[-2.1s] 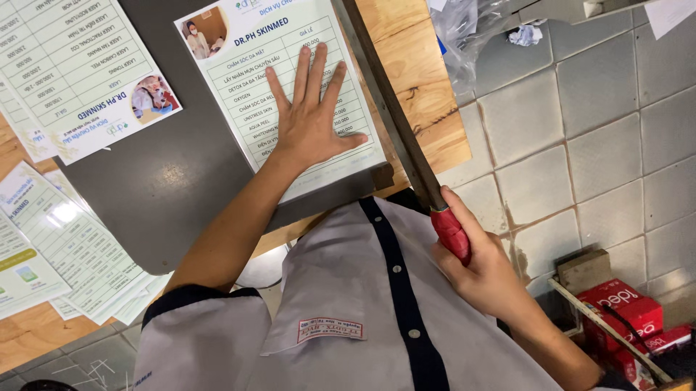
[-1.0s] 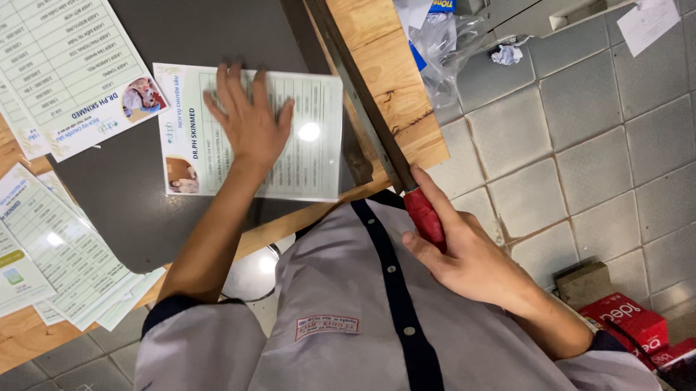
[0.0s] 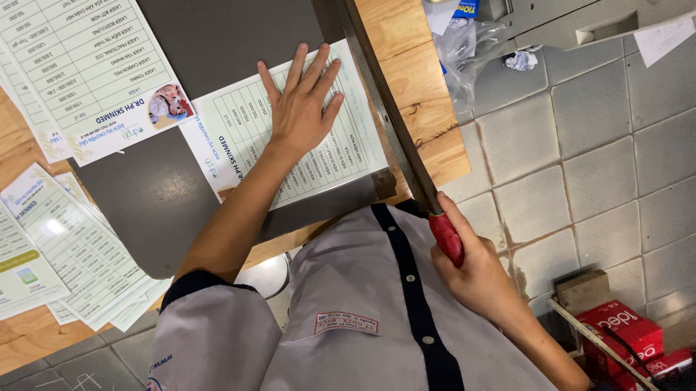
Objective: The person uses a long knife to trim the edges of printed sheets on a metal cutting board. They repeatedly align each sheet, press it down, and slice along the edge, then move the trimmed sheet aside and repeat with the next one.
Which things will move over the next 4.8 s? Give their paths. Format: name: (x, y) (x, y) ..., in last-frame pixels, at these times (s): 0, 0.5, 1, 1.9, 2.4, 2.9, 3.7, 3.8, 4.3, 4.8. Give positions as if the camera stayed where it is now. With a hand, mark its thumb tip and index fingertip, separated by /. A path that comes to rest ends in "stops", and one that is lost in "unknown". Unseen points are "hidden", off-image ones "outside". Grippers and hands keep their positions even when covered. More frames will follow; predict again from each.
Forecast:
laminated price sheet with brown photo: (282, 133) (282, 133) (282, 128) (282, 128) (276, 127) (253, 134) (300, 120) (300, 115) stops
long cutter blade with red handle: (399, 133) (400, 135) (400, 137) (401, 138) (379, 127) (399, 123) (389, 110) stops
left hand: (340, 95)/(334, 65) (340, 96)/(335, 64) (355, 140)/(332, 63) (355, 148)/(332, 61) (353, 143)/(330, 60) (306, 104)/(315, 81) (333, 76)/(324, 32) stops
right hand: (433, 254)/(441, 193) (433, 255)/(437, 192) (431, 249)/(438, 190) (430, 247)/(437, 188) (404, 226)/(411, 181) (427, 238)/(435, 181) (429, 263)/(446, 194) stops

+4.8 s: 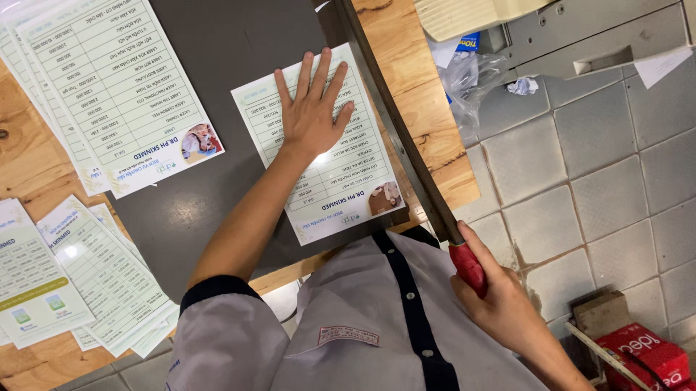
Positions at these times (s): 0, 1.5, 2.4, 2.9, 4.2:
long cutter blade with red handle: (407, 141) (420, 163) (421, 166) (421, 166) (402, 136)
left hand: (351, 105)/(342, 66) (390, 184)/(361, 118) (392, 183)/(362, 119) (390, 184)/(361, 119) (389, 206)/(388, 167)
right hand: (453, 285)/(461, 218) (457, 278)/(464, 216) (455, 276)/(461, 215) (454, 277)/(462, 216) (432, 246)/(438, 201)

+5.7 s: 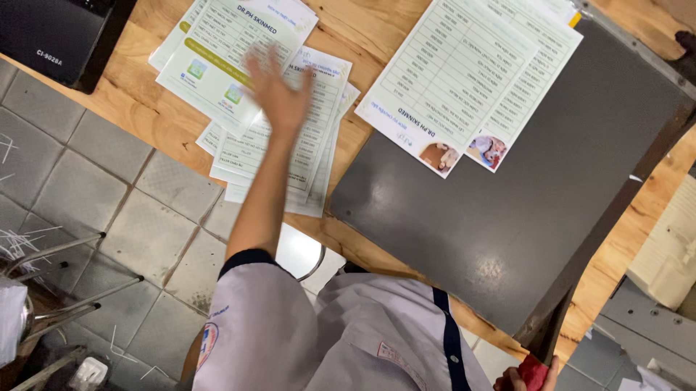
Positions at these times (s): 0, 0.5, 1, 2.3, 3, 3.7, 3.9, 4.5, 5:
laminated price sheet with olive stripe: (237, 52) (225, 55) (178, 29) (441, 208) (485, 200) (489, 201) stops
long cutter blade with red handle: (593, 248) (584, 248) (576, 248) (597, 280) (614, 276) (606, 274) (604, 275) (605, 281) (603, 282)
left hand: (312, 76)/(269, 58) (213, 87)/(138, 69) (152, 61)/(110, 45) (519, 234)/(538, 203) (549, 228)/(568, 206) (553, 228)/(571, 205) stops

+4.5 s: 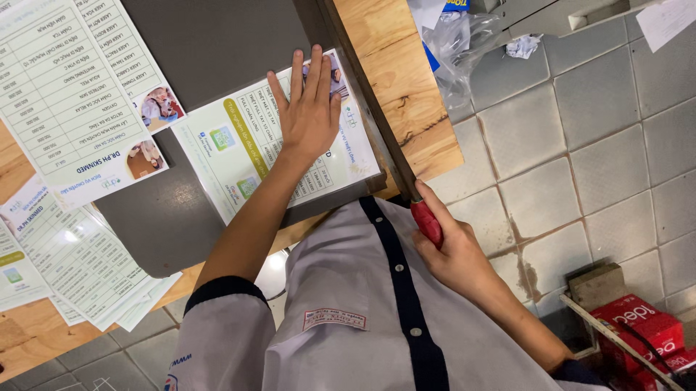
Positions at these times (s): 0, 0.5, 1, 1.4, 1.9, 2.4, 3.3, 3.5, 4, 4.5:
laminated price sheet with olive stripe: (276, 137) (277, 137) (273, 137) (273, 135) (275, 134) (274, 130) (272, 154) (276, 171) (266, 144) (269, 128)
long cutter blade with red handle: (378, 117) (380, 119) (381, 124) (383, 126) (384, 126) (386, 128) (361, 118) (388, 126) (376, 109) (372, 93)
left hand: (336, 95)/(323, 59) (335, 94)/(324, 58) (361, 168)/(341, 99) (361, 169)/(340, 98) (361, 167)/(340, 96) (362, 166)/(342, 95) (357, 159)/(320, 93) (352, 149)/(309, 99) (319, 84)/(319, 65) (304, 73)/(293, 34)
right hand: (414, 236)/(419, 178) (416, 236)/(419, 179) (414, 235)/(418, 178) (413, 234)/(418, 177) (415, 233)/(418, 176) (419, 230)/(420, 177) (401, 213)/(404, 166) (415, 225)/(420, 172) (421, 241)/(433, 178) (423, 242)/(435, 173)

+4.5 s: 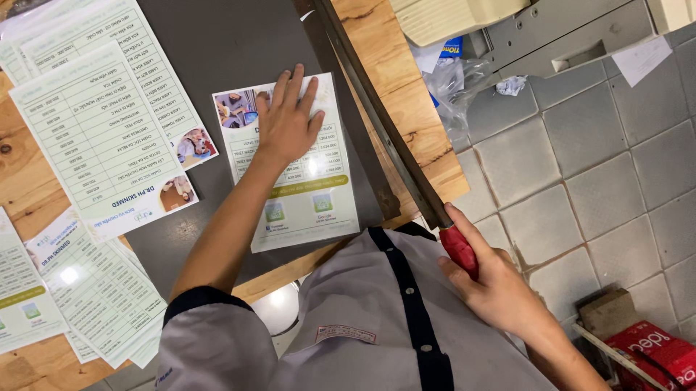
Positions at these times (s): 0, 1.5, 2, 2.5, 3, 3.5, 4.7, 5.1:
laminated price sheet with olive stripe: (287, 163) (308, 142) (306, 142) (301, 140) (301, 140) (302, 140) (295, 164) (272, 194)
long cutter blade with red handle: (386, 130) (391, 140) (390, 141) (396, 152) (404, 156) (405, 156) (379, 137) (386, 141)
left hand: (319, 113)/(310, 80) (328, 87)/(313, 56) (327, 87)/(312, 56) (368, 165)/(345, 116) (379, 190)/(351, 126) (380, 190)/(352, 127) (367, 192)/(331, 138) (332, 178)/(349, 160)
right hand: (441, 267)/(448, 201) (436, 260)/(443, 197) (432, 259)/(439, 201) (434, 258)/(439, 199) (437, 258)/(442, 198) (439, 258)/(443, 198) (410, 231)/(415, 190) (416, 235)/(421, 190)

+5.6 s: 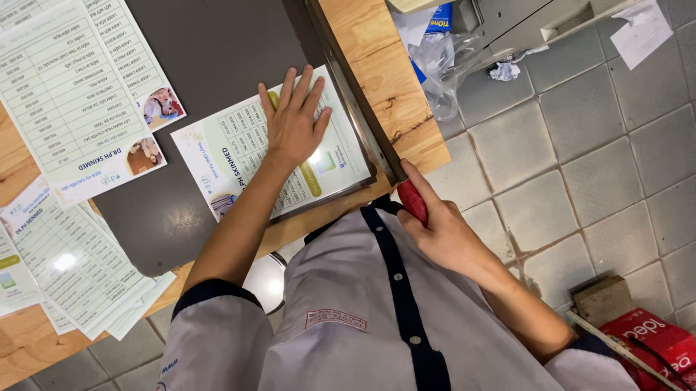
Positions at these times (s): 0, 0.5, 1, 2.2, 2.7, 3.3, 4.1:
long cutter blade with red handle: (362, 104) (359, 102) (357, 102) (358, 104) (360, 106) (360, 107) (366, 118)
left hand: (328, 109)/(319, 79) (328, 105)/(320, 76) (328, 103)/(319, 74) (328, 104)/(319, 74) (327, 103)/(319, 74) (326, 101)/(318, 73) (340, 153)/(316, 69)

